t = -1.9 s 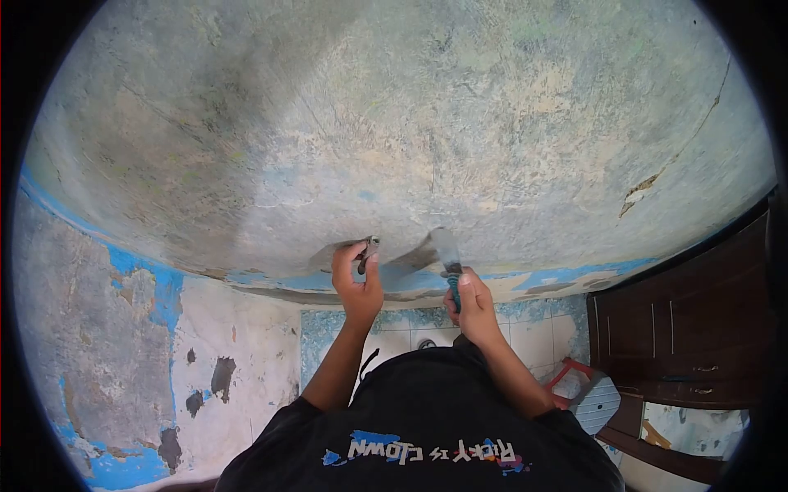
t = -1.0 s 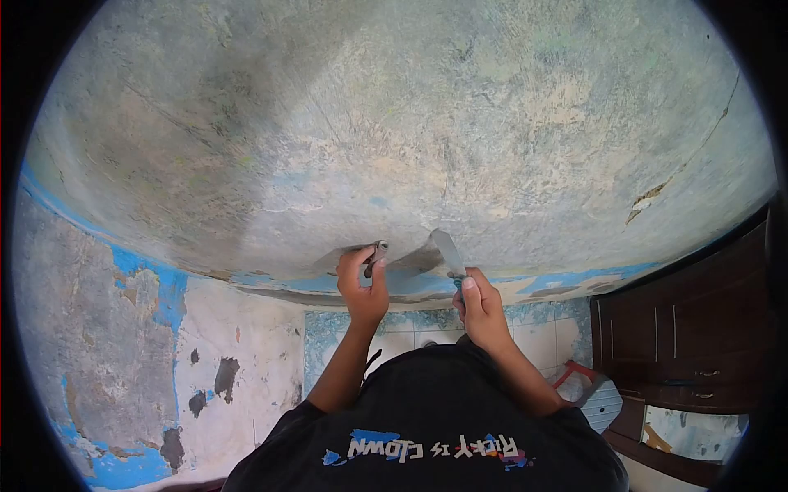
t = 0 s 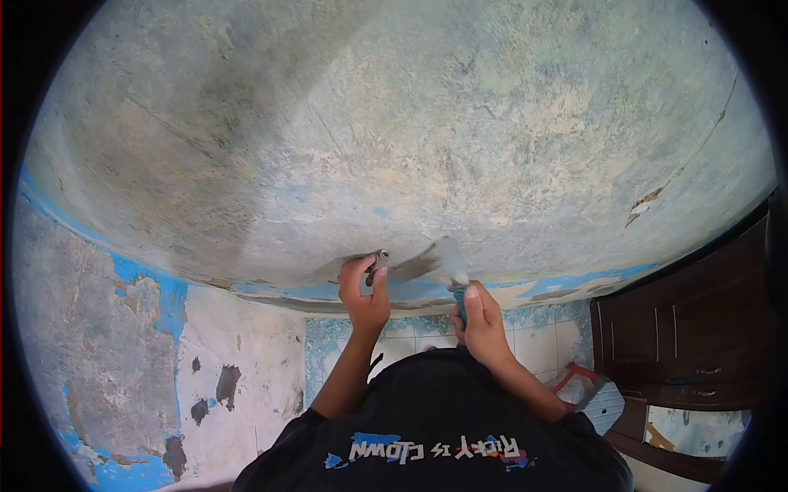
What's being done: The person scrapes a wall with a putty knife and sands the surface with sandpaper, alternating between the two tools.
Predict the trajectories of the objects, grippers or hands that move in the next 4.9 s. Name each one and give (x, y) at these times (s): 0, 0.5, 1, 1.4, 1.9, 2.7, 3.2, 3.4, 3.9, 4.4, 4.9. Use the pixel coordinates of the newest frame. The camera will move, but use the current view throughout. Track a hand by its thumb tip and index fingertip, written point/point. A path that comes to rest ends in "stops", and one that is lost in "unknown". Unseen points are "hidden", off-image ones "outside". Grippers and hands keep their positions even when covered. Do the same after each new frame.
putty knife with teal handle: (458, 276) (451, 272) (448, 274) (443, 270) (480, 271) (523, 295) (537, 313) (538, 310) (522, 315) (490, 305) (421, 313)
rolled piece of sandpaper: (374, 268) (373, 268) (372, 268) (374, 267) (374, 269) (450, 260) (436, 259) (461, 255) (442, 258) (366, 285) (335, 288)
left hand: (380, 268)/(373, 258) (379, 268)/(373, 257) (378, 269)/(372, 257) (379, 273)/(373, 260) (382, 270)/(374, 258) (447, 262)/(445, 246) (444, 258)/(443, 244) (459, 262)/(461, 249) (448, 262)/(448, 248) (371, 287)/(367, 275) (342, 289)/(339, 279)
right hand: (471, 285)/(449, 293) (464, 282)/(443, 292) (461, 283)/(442, 296) (458, 280)/(439, 289) (498, 274)/(471, 286) (534, 298)/(516, 308) (548, 319)/(530, 325) (548, 313)/(532, 322) (533, 317)/(514, 321) (495, 317)/(486, 307) (428, 326)/(436, 316)

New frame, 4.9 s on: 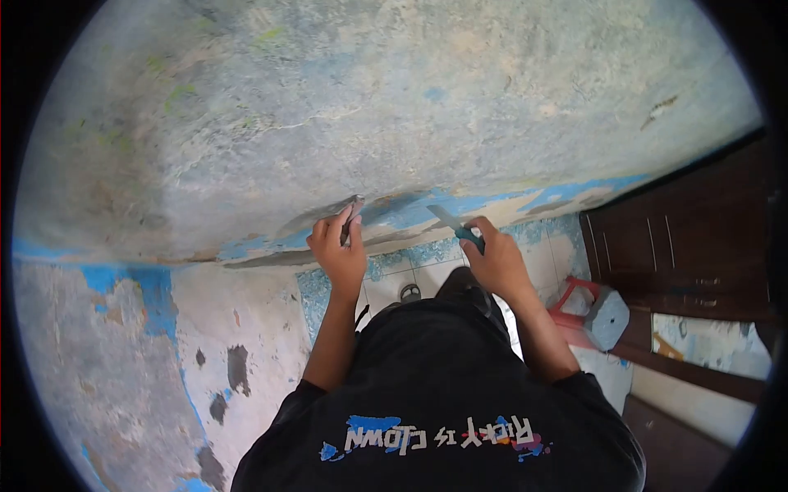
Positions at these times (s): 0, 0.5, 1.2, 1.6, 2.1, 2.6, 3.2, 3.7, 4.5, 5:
putty knife with teal handle: (456, 226) (437, 205) (428, 210) (438, 202) (432, 205) (415, 216) (403, 227) (390, 220) (373, 222) (376, 221)
rolled piece of sandpaper: (350, 218) (336, 220) (333, 214) (331, 215) (332, 213) (325, 215) (319, 218) (311, 222) stops
left hand: (357, 217)/(353, 205) (341, 222)/(336, 210) (340, 218)/(335, 207) (337, 217)/(334, 206) (335, 216)/(332, 205) (334, 216)/(331, 205) (323, 218)/(321, 208) (315, 225)/(312, 215) stops
right hand: (467, 239)/(472, 227) (447, 214)/(454, 207) (437, 215)/(443, 212) (447, 215)/(452, 211) (438, 219)/(447, 214) (425, 223)/(435, 218) (414, 241)/(422, 228) (400, 231)/(407, 223) (381, 235)/(388, 223) (385, 235)/(394, 226)

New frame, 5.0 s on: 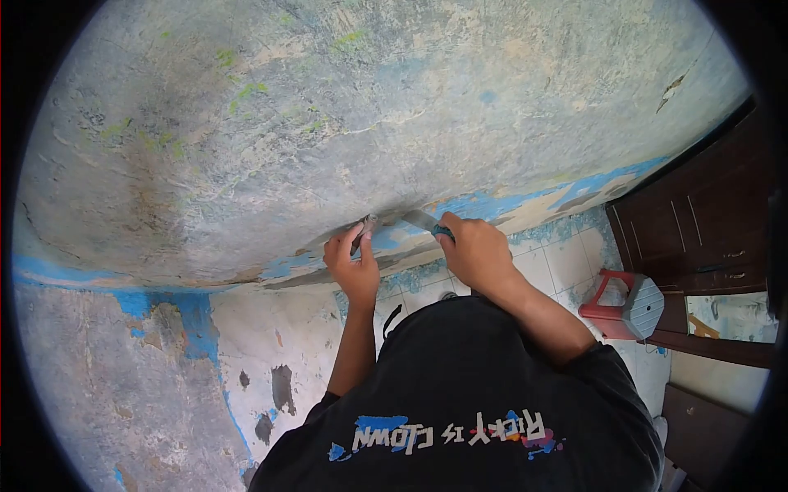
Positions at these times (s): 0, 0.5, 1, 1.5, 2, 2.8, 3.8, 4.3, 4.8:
putty knife with teal handle: (431, 225) (430, 227) (455, 247) (505, 249) (610, 242) (700, 66) (682, 38) stops
rolled piece of sandpaper: (361, 236) (360, 235) (393, 241) (468, 227) (554, 174) (649, 0) hidden hidden hidden
left hand: (364, 236)/(359, 227) (366, 234)/(361, 226) (394, 242)/(392, 231) (471, 230)/(477, 221) (552, 177)/(565, 165) (637, 6)/(670, 8) unknown
right hand: (441, 238)/(448, 228) (439, 240)/(445, 230) (457, 270)/(471, 246) (503, 261)/(511, 252) (608, 250)/(610, 241) (707, 102)/(714, 69) unknown

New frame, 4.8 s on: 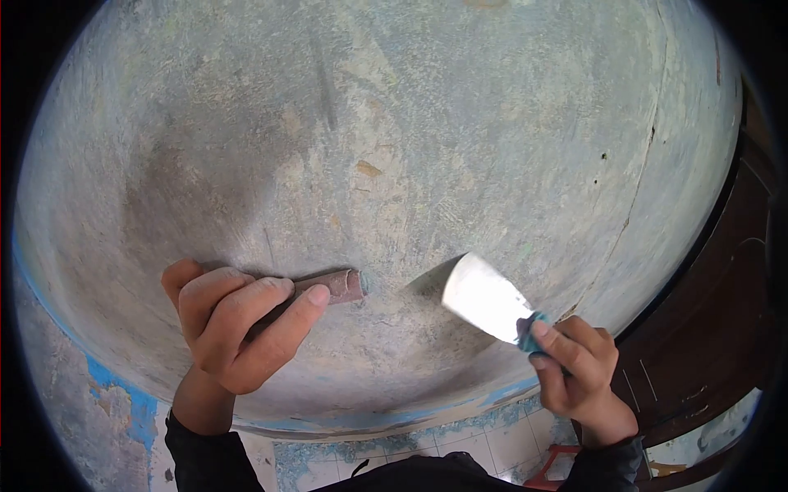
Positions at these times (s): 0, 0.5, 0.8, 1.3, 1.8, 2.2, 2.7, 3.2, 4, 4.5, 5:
putty knife with teal handle: (507, 315) (504, 322) (580, 266) (476, 289) (471, 299) (474, 301) (586, 234) (558, 328) (510, 336) (480, 332) (484, 341)
rolled piece of sandpaper: (307, 289) (302, 290) (305, 287) (302, 287) (303, 285) (300, 284) (299, 285) (364, 279) (350, 374) (278, 384) (270, 374)
left hand: (302, 297)/(311, 299) (302, 297)/(312, 295) (304, 291)/(313, 291) (302, 290)/(313, 294) (308, 289)/(321, 292) (305, 290)/(314, 289) (304, 289)/(313, 284) (364, 290)/(388, 278) (355, 367)/(343, 359) (283, 383)/(269, 376) (273, 375)/(263, 368)
right hand: (526, 358)/(527, 323) (523, 360)/(527, 326) (570, 324)/(583, 288) (508, 333)/(503, 295) (505, 343)/(496, 304) (510, 344)/(506, 302) (570, 299)/(586, 250) (560, 362)/(560, 335) (529, 366)/(506, 337) (488, 371)/(475, 340) (484, 374)/(475, 344)

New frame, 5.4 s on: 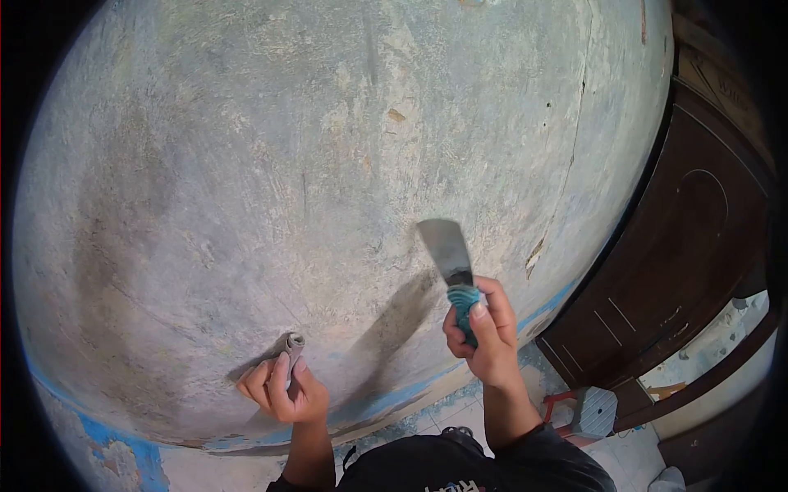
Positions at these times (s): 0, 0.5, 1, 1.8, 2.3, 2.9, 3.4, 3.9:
putty knife with teal handle: (458, 279) (464, 282) (465, 280) (474, 274) (472, 279) (474, 310) (506, 303) (507, 304)
rolled piece of sandpaper: (292, 357) (293, 358) (295, 359) (299, 358) (299, 359) (294, 355) (389, 319) (419, 317)
left hand: (296, 359)/(284, 354) (297, 358)/(285, 355) (298, 358)/(287, 355) (301, 361)/(289, 354) (302, 362)/(287, 356) (299, 357)/(285, 350) (391, 321)/(387, 316) (420, 316)/(419, 310)
right hand: (475, 304)/(459, 278) (472, 309)/(462, 282) (475, 308)/(470, 279) (475, 303)/(475, 280) (471, 312)/(474, 283) (477, 338)/(482, 312) (512, 324)/(511, 302) (517, 321)/(518, 301)

